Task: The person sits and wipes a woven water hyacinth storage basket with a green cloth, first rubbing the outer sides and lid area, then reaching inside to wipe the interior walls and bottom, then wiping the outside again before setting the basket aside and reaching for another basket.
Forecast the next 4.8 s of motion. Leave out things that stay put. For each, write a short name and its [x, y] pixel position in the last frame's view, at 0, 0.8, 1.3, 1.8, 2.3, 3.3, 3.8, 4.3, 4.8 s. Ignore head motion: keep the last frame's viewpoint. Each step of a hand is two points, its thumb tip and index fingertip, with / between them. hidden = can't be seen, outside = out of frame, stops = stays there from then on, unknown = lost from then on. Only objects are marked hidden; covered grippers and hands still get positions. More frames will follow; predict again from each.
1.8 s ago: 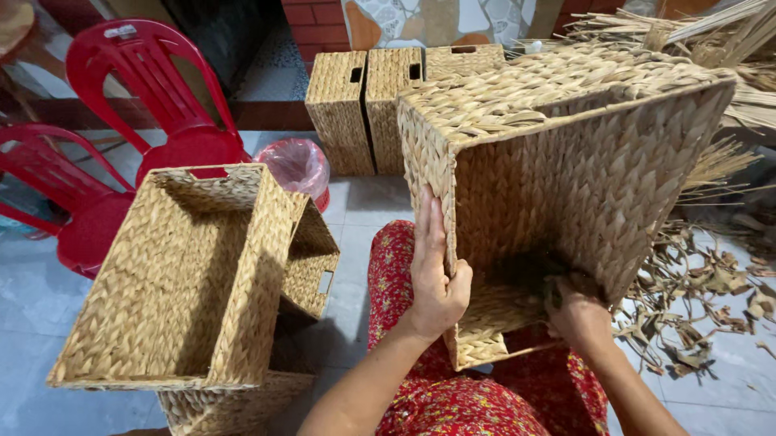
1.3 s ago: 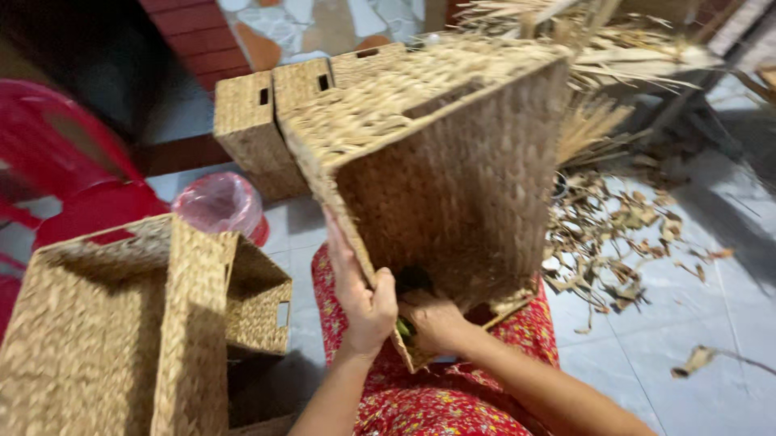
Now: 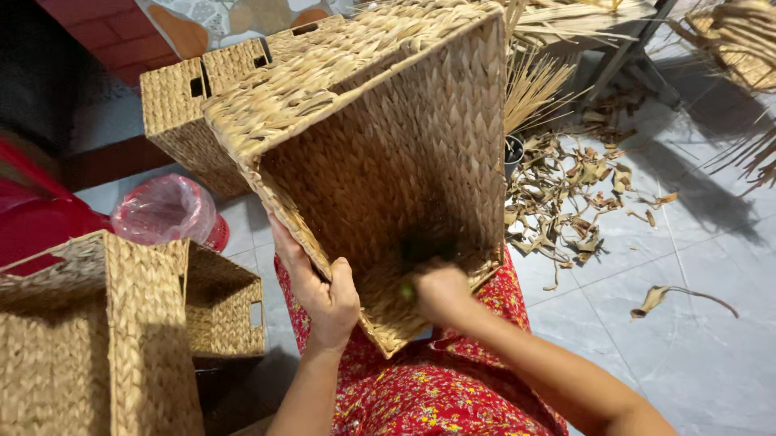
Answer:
woven rectangular basket: [370, 170] [365, 165] [364, 170] [364, 170] [353, 170] [355, 168] [353, 170] [365, 169] [405, 173]
green cloth: [424, 254] [406, 252] [428, 228] [376, 295] [396, 274] [373, 272] [393, 264] [441, 221] [443, 227]
left hand: [335, 261]/[279, 215] [329, 263]/[266, 216] [331, 265]/[267, 221] [326, 261]/[262, 221] [324, 264]/[256, 219] [329, 265]/[259, 217] [326, 261]/[258, 216] [341, 259]/[276, 218] [393, 320]/[347, 286]
right hand: [417, 296]/[412, 289] [402, 298]/[402, 292] [444, 253]/[441, 243] [398, 338]/[386, 313] [395, 329]/[392, 315] [397, 308]/[384, 293] [399, 321]/[393, 311] [454, 248]/[450, 238] [451, 262]/[438, 242]

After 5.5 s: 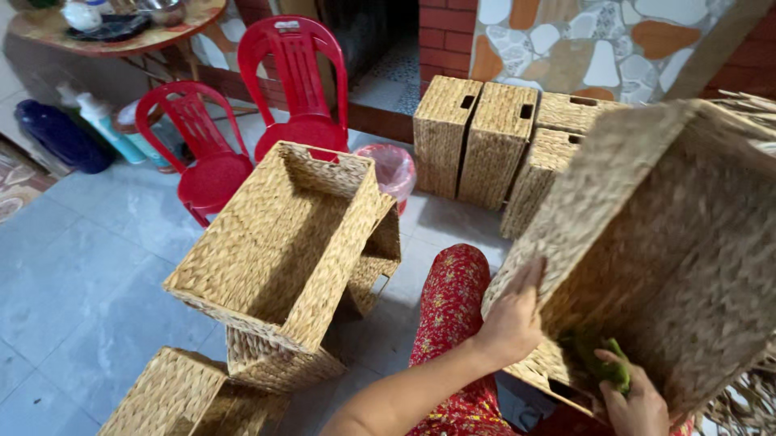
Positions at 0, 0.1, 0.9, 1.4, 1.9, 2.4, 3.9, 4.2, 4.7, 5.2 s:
woven rectangular basket: [649, 260] [644, 270] [650, 319] [663, 338] [648, 336] [647, 336] [638, 332] stops
green cloth: [597, 360] [586, 364] [592, 354] [572, 355] [531, 335] [573, 356] [650, 398] [588, 374] [569, 349] [559, 349]
left hand: [533, 308]/[533, 257] [544, 294]/[556, 242] [572, 264]/[634, 254] [527, 268]/[525, 204] [503, 276]/[511, 216] stops
right hand: [605, 382]/[604, 351] [595, 386]/[594, 356] [595, 384]/[592, 359] [554, 376]/[556, 354] [547, 373]/[535, 342] [559, 362]/[570, 372] outside/[647, 423] [557, 391]/[568, 393] [575, 389]/[575, 362] [534, 380]/[536, 372]

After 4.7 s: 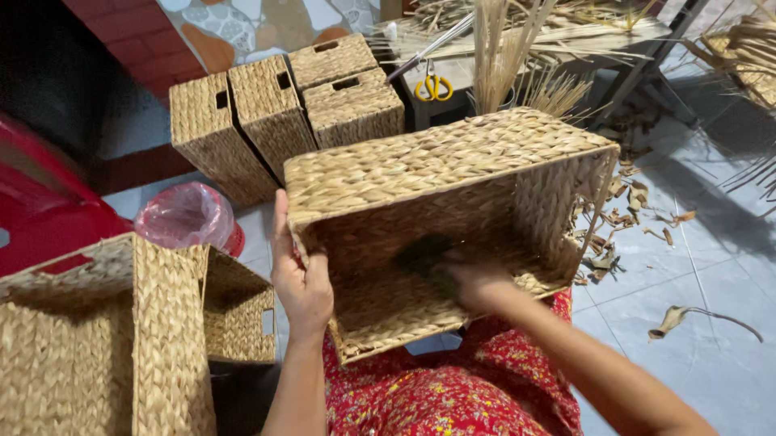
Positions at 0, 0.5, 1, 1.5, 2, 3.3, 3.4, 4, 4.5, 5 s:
green cloth: [427, 260] [422, 265] [466, 250] [361, 314] [512, 252] [392, 286] [374, 294] [480, 261] [440, 301] [464, 235]
right hand: [447, 287]/[437, 267] [420, 303]/[420, 295] [480, 269]/[477, 253] [368, 354]/[365, 335] [513, 278]/[516, 264] [388, 316]/[395, 309] [373, 333]/[366, 314] [469, 277]/[479, 273] [454, 329]/[443, 309] [469, 221]/[466, 209]

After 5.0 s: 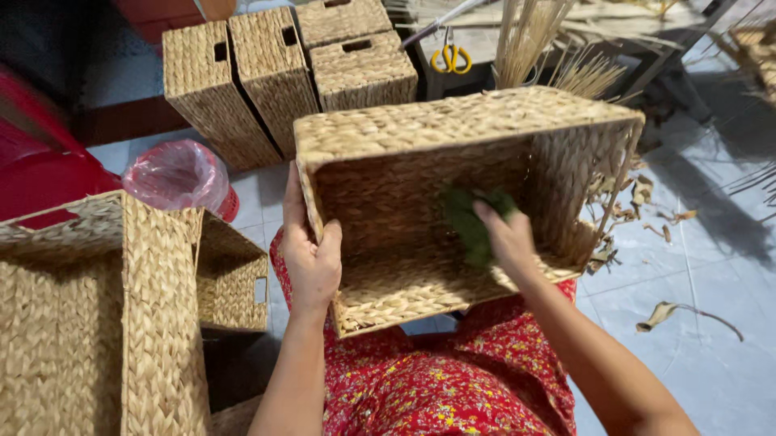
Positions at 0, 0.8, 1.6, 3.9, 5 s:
woven rectangular basket: [455, 206] [448, 200] [448, 193] [482, 203] [447, 200]
green cloth: [473, 218] [490, 168] [444, 173] [467, 208] [481, 227]
left hand: [331, 223]/[295, 162] [332, 236]/[302, 170] [330, 234]/[301, 165] [529, 393]/[540, 351] [327, 255]/[292, 197]
right hand: [480, 204]/[477, 191] [503, 177]/[516, 149] [456, 176]/[456, 156] [489, 230]/[481, 208] [510, 242]/[488, 226]

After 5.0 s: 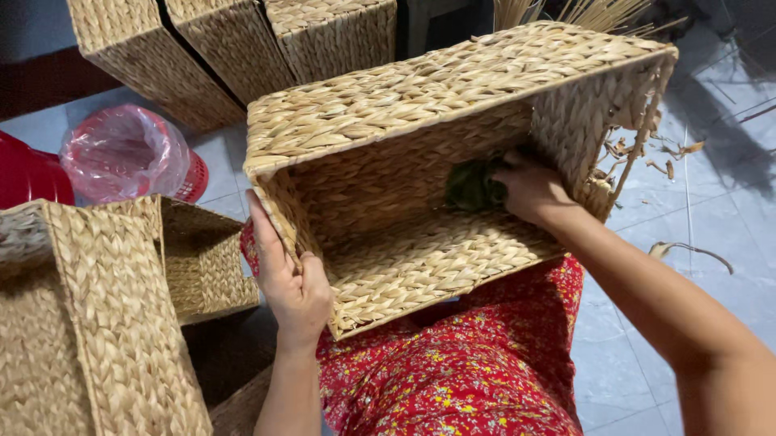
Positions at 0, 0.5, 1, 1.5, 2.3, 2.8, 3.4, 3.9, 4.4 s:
woven rectangular basket: [443, 179] [455, 171] [448, 169] [440, 170] [437, 167] [344, 165] outside outside hidden
green cloth: [477, 184] [357, 225] [488, 148] [374, 158] [459, 175] [528, 202] [464, 184] [454, 192] [455, 189]
left hand: [305, 255]/[250, 195] [301, 251]/[252, 191] [313, 248]/[267, 190] [305, 249]/[252, 192] [311, 239]/[269, 192] [230, 262]/[128, 218] outside outside unknown
right hand: [509, 199]/[484, 182] [371, 261]/[339, 244] [496, 156]/[508, 130] [392, 177]/[381, 157] [470, 186]/[466, 158] [566, 206]/[554, 168] [493, 185]/[495, 169] [476, 189]/[477, 169] [478, 186]/[478, 167]

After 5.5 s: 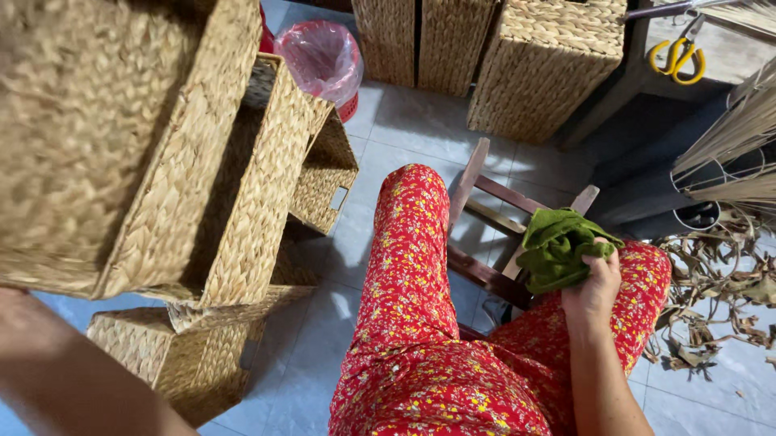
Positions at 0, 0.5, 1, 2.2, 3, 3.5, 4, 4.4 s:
woven rectangular basket: hidden hidden [379, 51] [414, 112] [418, 110] [410, 116] [376, 98] [400, 84]
green cloth: [564, 248] [565, 248] [559, 255] [567, 203] [555, 165] [548, 167] [545, 164] [556, 167]
right hand: [586, 256]/[596, 240] [588, 257]/[598, 241] [583, 264]/[595, 248] [588, 216]/[600, 195] [570, 171]/[579, 150] [562, 174]/[571, 155] [560, 171]/[569, 152] [570, 176]/[580, 158]

